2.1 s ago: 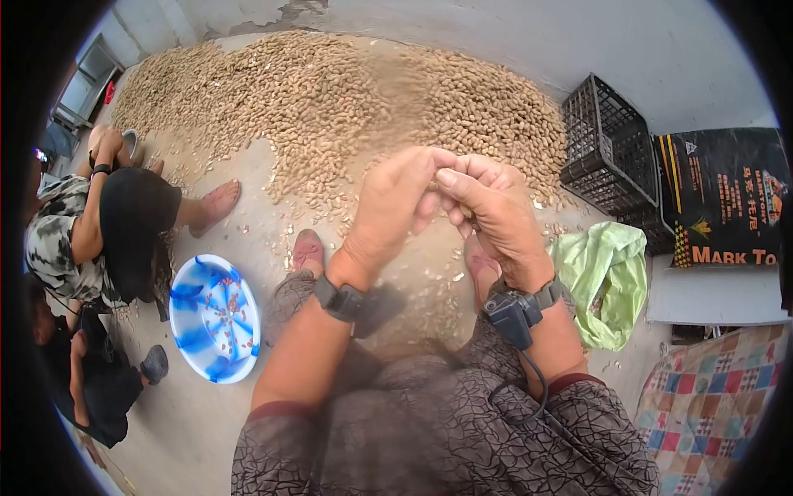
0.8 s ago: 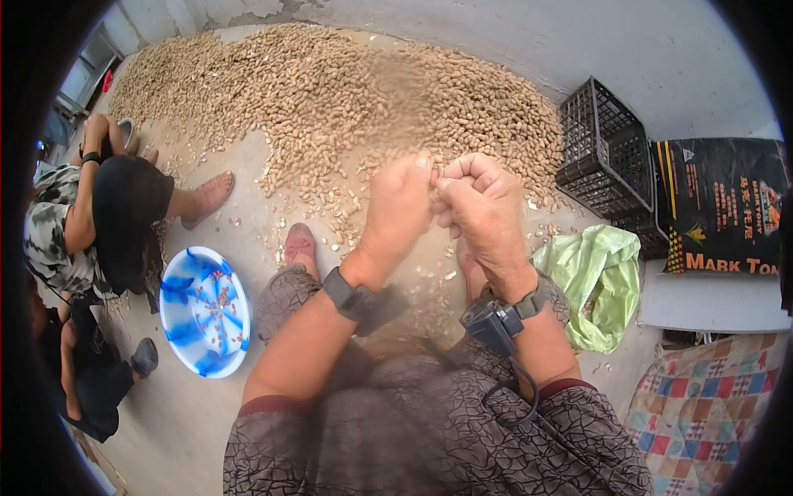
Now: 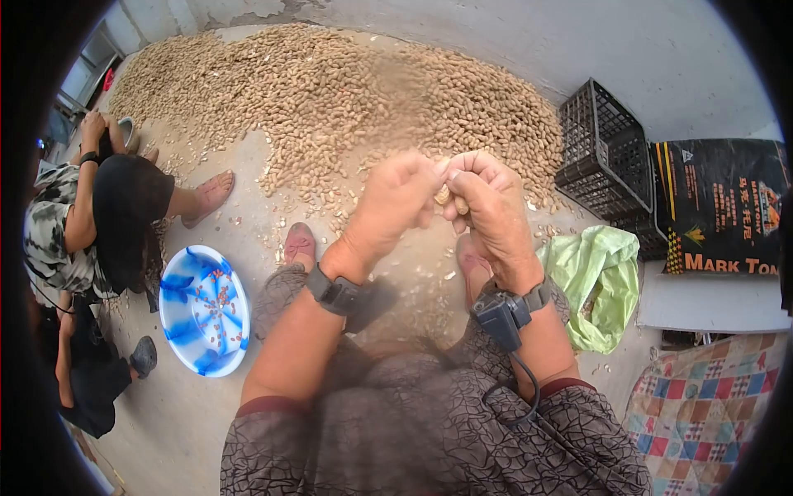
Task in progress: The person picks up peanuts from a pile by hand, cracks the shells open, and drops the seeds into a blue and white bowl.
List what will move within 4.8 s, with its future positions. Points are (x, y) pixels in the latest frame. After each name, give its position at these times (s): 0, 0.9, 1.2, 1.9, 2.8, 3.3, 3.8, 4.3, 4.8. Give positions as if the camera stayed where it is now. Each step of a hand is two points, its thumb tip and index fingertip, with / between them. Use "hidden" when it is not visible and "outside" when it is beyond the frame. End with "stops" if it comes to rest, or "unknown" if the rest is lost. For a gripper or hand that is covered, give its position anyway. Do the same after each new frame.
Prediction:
peanut in shell: (441, 192) (433, 180) (437, 176) (477, 202) hidden hidden hidden hidden hidden
peanut in shell: hidden hidden hidden hidden (434, 169) (445, 178) (450, 180) (455, 179) (448, 178)
left hand: (439, 162)/(439, 183) (427, 159)/(440, 189) (428, 167)/(437, 197) (431, 178)/(447, 177) (425, 163)/(448, 175) (450, 181)/(474, 175) (453, 199)/(473, 199) (451, 192)/(479, 176) (443, 188)/(468, 177)
right hand: (453, 171)/(448, 176) (432, 187)/(438, 184) (442, 183)/(443, 180) (471, 175)/(455, 181) (442, 169)/(435, 182) (436, 182)/(422, 171) (448, 176)/(428, 193) (443, 187)/(429, 190) (432, 187)/(423, 187)

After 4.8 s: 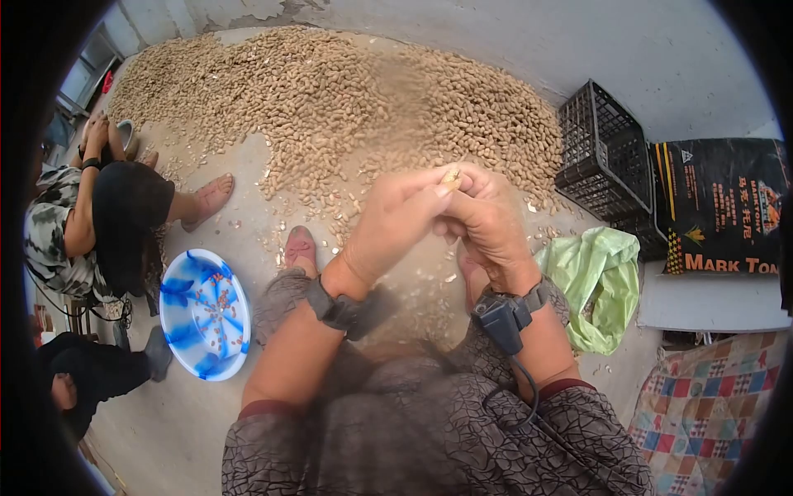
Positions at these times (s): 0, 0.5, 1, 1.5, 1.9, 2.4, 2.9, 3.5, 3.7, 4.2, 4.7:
peanut in shell: (451, 179) (443, 165) (427, 165) (412, 173) (426, 169) (426, 185) (426, 185) (441, 205) (441, 202) (429, 207) (429, 197)
left hand: (447, 189)/(471, 178) (433, 169)/(448, 165) (420, 163)/(447, 163) (399, 164)/(421, 171) (411, 150)/(421, 171) (426, 162)/(429, 183) (421, 168)/(434, 187) (422, 177)/(432, 200) (435, 189)/(439, 206) (441, 207)/(450, 209) (430, 203)/(451, 206)
right hand: (435, 188)/(426, 188) (451, 171)/(443, 176) (436, 164)/(432, 179) (424, 176)/(419, 183) (431, 183)/(434, 181) (423, 219)/(430, 209) (429, 210)/(432, 200) (451, 187)/(446, 193) (450, 187)/(444, 191) (432, 200)/(423, 200) (439, 200)/(437, 197)

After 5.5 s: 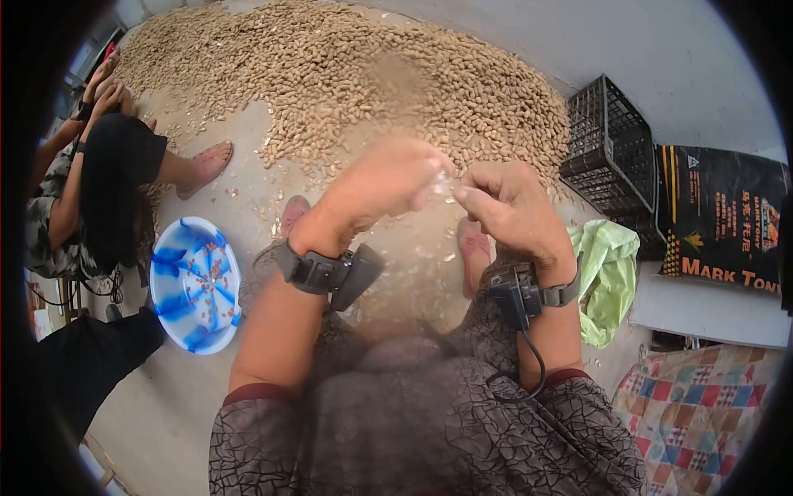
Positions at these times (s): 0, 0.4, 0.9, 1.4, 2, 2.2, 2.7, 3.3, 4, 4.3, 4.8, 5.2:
peanut in shell: hidden (481, 198) (475, 185) (457, 143) (473, 157) (479, 160) (480, 158) (475, 154) (481, 151) (478, 149) (470, 150) (469, 138)
left hand: (440, 170)/(454, 170) (483, 188)/(493, 184) (472, 167)/(473, 181) (450, 137)/(465, 162) (477, 171)/(501, 165) (482, 183)/(506, 169) (488, 187)/(508, 165) (484, 177)/(497, 178) (490, 181)/(501, 149) (480, 178)/(488, 173) (471, 162)/(486, 180) (449, 130)/(467, 128)
right hand: (463, 182)/(467, 193) (488, 131)/(460, 164) (495, 126)/(453, 161) (469, 139)/(454, 157) (476, 154)/(446, 148) (479, 161)/(449, 148) (471, 159)/(444, 154) (471, 147)/(451, 157) (469, 157)/(469, 167) (464, 153)/(468, 172) (455, 158)/(456, 167) (479, 141)/(469, 145)

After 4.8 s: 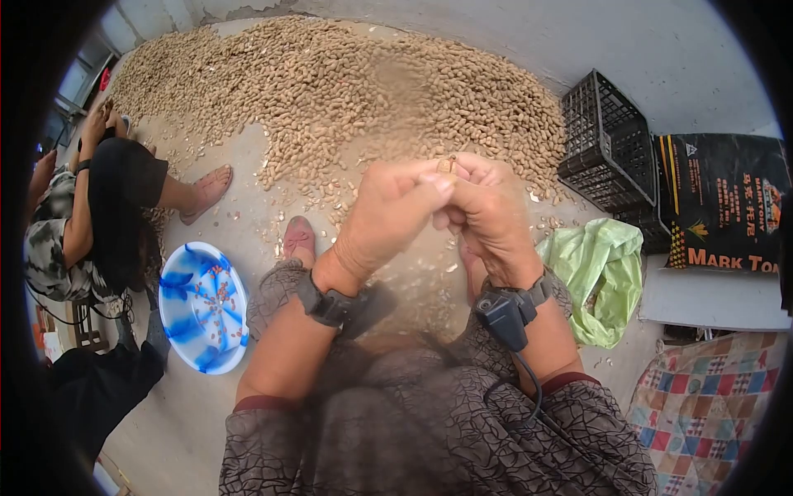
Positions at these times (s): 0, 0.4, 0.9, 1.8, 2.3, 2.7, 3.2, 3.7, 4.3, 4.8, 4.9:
peanut in shell: (446, 166) (443, 155) (426, 156) (428, 166) (412, 167) (428, 165) (455, 213) hidden hidden hidden hidden
left hand: (446, 179)/(464, 195) (423, 148)/(443, 143) (418, 156)/(444, 152) (415, 144)/(437, 152) (411, 143)/(428, 164) (426, 149)/(441, 170) (403, 152)/(420, 160) (467, 204)/(477, 198) (423, 152)/(436, 154) (418, 149)/(434, 162) (416, 149)/(434, 163)
right hand: (432, 176)/(435, 185) (453, 157)/(445, 161) (435, 149)/(431, 170) (437, 156)/(434, 162) (424, 180)/(419, 174) (441, 167)/(439, 160) (455, 163)/(449, 177) (467, 136)/(434, 176) (465, 157)/(454, 157) (436, 173)/(444, 148) (435, 175)/(443, 149)

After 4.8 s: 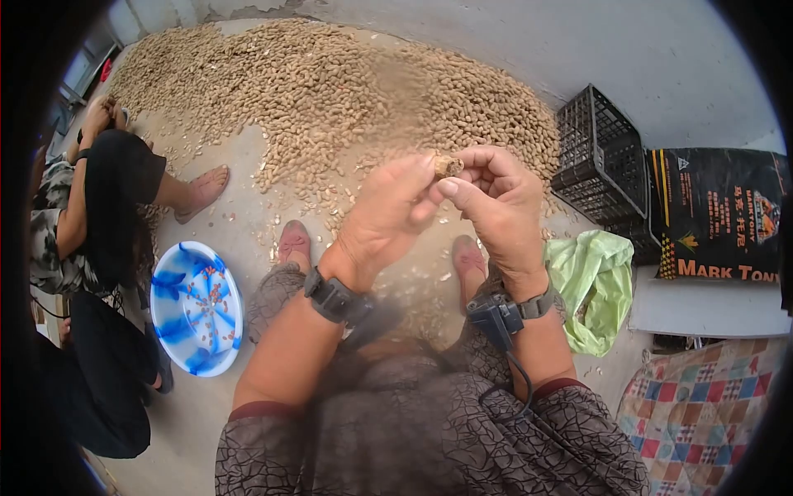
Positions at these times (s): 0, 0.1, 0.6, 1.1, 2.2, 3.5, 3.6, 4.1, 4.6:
left hand: (430, 160)/(444, 173) (427, 159)/(444, 174) (438, 163)/(453, 188) (442, 164)/(447, 188) (422, 145)/(433, 171) (430, 162)/(438, 177) (431, 158)/(438, 172) (439, 165)/(441, 168) (438, 157)/(441, 182)
right hand: (446, 183)/(454, 159) (445, 186)/(454, 161) (456, 184)/(461, 180) (447, 193)/(456, 188) (459, 182)/(452, 172) (470, 166)/(456, 170) (472, 165)/(455, 168) (478, 161)/(461, 165) (471, 164)/(459, 171)

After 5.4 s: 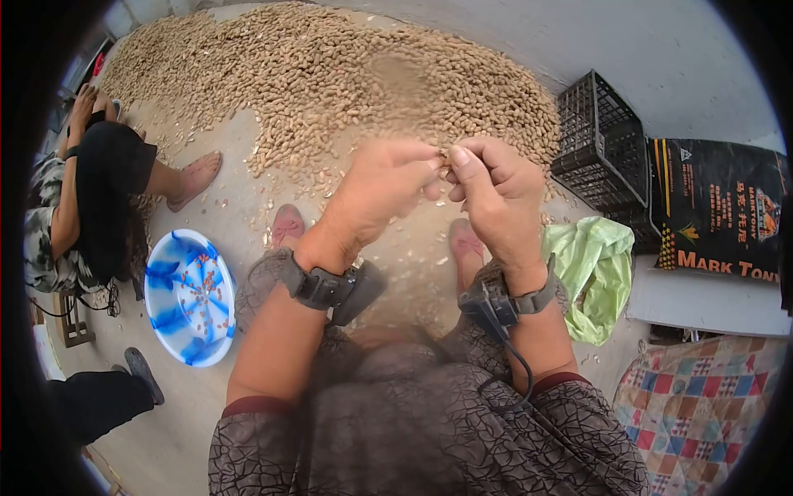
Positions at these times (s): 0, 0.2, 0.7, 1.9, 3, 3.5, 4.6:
left hand: (439, 161)/(446, 162) (441, 161)/(453, 161) (430, 164)/(450, 161) (393, 138)/(414, 156) (229, 146)/(247, 151) (217, 161)/(235, 168) (245, 148)/(262, 165)
right hand: (461, 152)/(453, 157) (456, 156)/(448, 158) (469, 148)/(452, 158) (479, 150)/(465, 169) (384, 209)/(386, 210) (363, 245)/(365, 244) (380, 204)/(379, 207)

